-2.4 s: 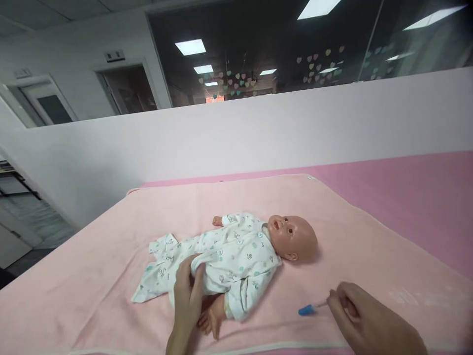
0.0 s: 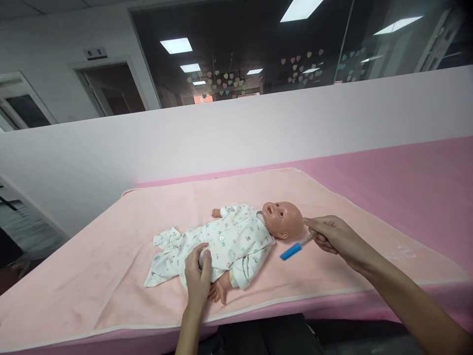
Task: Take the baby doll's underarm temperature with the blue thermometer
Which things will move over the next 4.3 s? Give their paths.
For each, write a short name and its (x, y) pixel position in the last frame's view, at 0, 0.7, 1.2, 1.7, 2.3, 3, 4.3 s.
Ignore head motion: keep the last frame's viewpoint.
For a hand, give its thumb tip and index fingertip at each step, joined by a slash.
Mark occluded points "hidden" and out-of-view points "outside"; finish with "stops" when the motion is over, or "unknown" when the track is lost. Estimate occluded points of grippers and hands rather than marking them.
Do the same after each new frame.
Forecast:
blue-tipped thermometer: (299, 247) (291, 249) (305, 245) (320, 231) (282, 244) (279, 243) (315, 203)
right hand: (302, 220)/(327, 238) (294, 224)/(318, 241) (295, 222)/(319, 239) (292, 222)/(315, 241) (291, 219)/(316, 238) (284, 215)/(308, 231) (292, 210)/(311, 228)

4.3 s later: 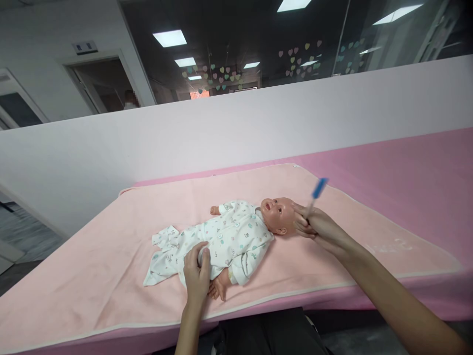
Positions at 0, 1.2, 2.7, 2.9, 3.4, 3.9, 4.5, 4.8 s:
blue-tipped thermometer: (313, 199) (281, 251) (288, 256) stops
left hand: (207, 252)/(208, 245) (207, 252)/(208, 245) (249, 223)/(253, 219) (249, 223)/(252, 219) (249, 223)/(250, 221) stops
right hand: (290, 206)/(309, 224) (289, 217)/(313, 234) (257, 223)/(247, 216) (255, 228)/(248, 217) (255, 224)/(253, 215) (253, 221)/(250, 217) (255, 221)/(252, 221) (254, 225)/(253, 217)

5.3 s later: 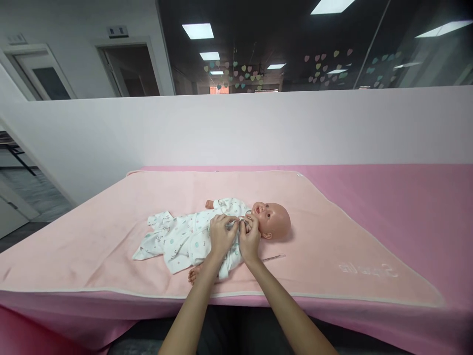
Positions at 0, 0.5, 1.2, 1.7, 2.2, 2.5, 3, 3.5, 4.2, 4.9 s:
baby doll in white patterned onesie: (209, 238) (206, 239) (214, 236) (212, 238) (214, 233) (215, 230) (216, 230) (215, 231) (213, 229) (214, 233)
left hand: (237, 222)/(240, 221) (228, 220)/(230, 216) (219, 227)/(221, 225) (221, 227)/(224, 226) (210, 232)/(215, 228) (204, 235)/(208, 233) (203, 234)/(206, 233) (210, 239)/(211, 234) (205, 240)/(209, 242) (219, 271)/(222, 257)
right hand: (244, 222)/(246, 216) (247, 221)/(246, 220) (225, 234)/(221, 223) (225, 230)/(220, 227) (228, 228)/(225, 228) (229, 227)/(226, 227) (228, 228)/(224, 228) (229, 229)/(225, 230) (230, 229)/(226, 228) (237, 267)/(221, 251)

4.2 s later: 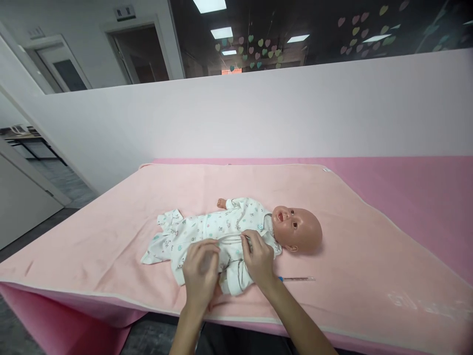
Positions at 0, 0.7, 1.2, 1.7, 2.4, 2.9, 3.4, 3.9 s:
blue-tipped thermometer: (291, 279) (291, 279) (291, 279) (308, 253) hidden hidden hidden hidden
left hand: (217, 251)/(222, 253) (233, 286)/(237, 269) (233, 250)/(238, 235) (232, 193)/(229, 201) (242, 206)/(241, 208) (213, 219)/(228, 222) (232, 194)/(235, 190) (247, 199)/(239, 207)
right hand: (245, 237)/(241, 235) (255, 284)/(235, 263) (318, 287)/(308, 275) (341, 267)/(337, 261) (248, 206)/(245, 212) (270, 218)/(262, 222) (302, 208)/(294, 205) (312, 209)/(303, 212)

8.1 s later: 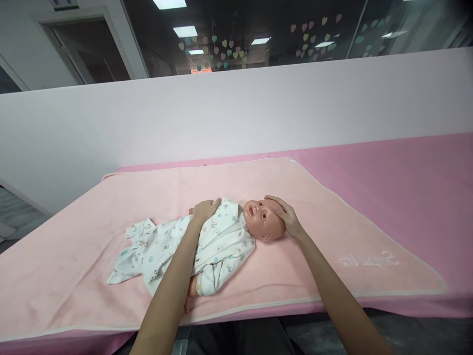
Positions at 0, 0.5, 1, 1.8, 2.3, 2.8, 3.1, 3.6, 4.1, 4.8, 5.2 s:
blue-tipped thermometer: hidden hidden hidden hidden hidden hidden hidden (249, 198) (238, 223) (234, 224) (270, 266)
baby doll in white patterned onesie: (209, 243) (208, 243) (207, 248) (196, 248) stops
left hand: (220, 199)/(215, 209) (220, 199)/(217, 206) (232, 224)/(231, 214) (233, 222)/(231, 221) (217, 207)/(222, 208) (229, 222)/(233, 223) (212, 204)/(218, 207) (207, 200)/(213, 205) (228, 219)/(231, 209) (224, 217)/(229, 217) (227, 216)/(230, 215)
right hand: (274, 207)/(267, 198) (278, 203)/(271, 195) (275, 204)/(267, 200) (275, 204)/(268, 201) (235, 219)/(228, 221) (244, 223)/(238, 224) (231, 218)/(229, 222) (235, 205)/(233, 210) (271, 213)/(276, 238) (265, 228)/(262, 243) (293, 263)/(289, 267)

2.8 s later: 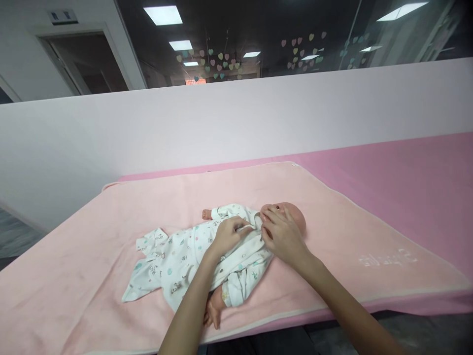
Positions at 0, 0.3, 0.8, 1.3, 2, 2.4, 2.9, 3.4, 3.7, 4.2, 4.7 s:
blue-tipped thermometer: hidden hidden (271, 200) (275, 224) (269, 226) (299, 268) (293, 263) (296, 258) stops
left hand: (250, 226)/(252, 227) (229, 208)/(234, 212) (224, 205)/(229, 209) (248, 223)/(249, 213) (243, 221)/(247, 221) (246, 220)/(248, 219) (244, 221)/(245, 215) (239, 217)/(240, 214) (245, 222)/(245, 219) (246, 222)/(246, 221) (251, 228)/(251, 226)
right hand: (265, 226)/(258, 228) (250, 222)/(248, 226) (254, 208)/(251, 213) (305, 213)/(309, 238) (298, 228)/(293, 244) (321, 264)/(315, 269) (314, 260)/(309, 262) (280, 252)/(272, 243) (258, 234)/(249, 234) (261, 233)/(251, 230) (254, 235)/(247, 229)

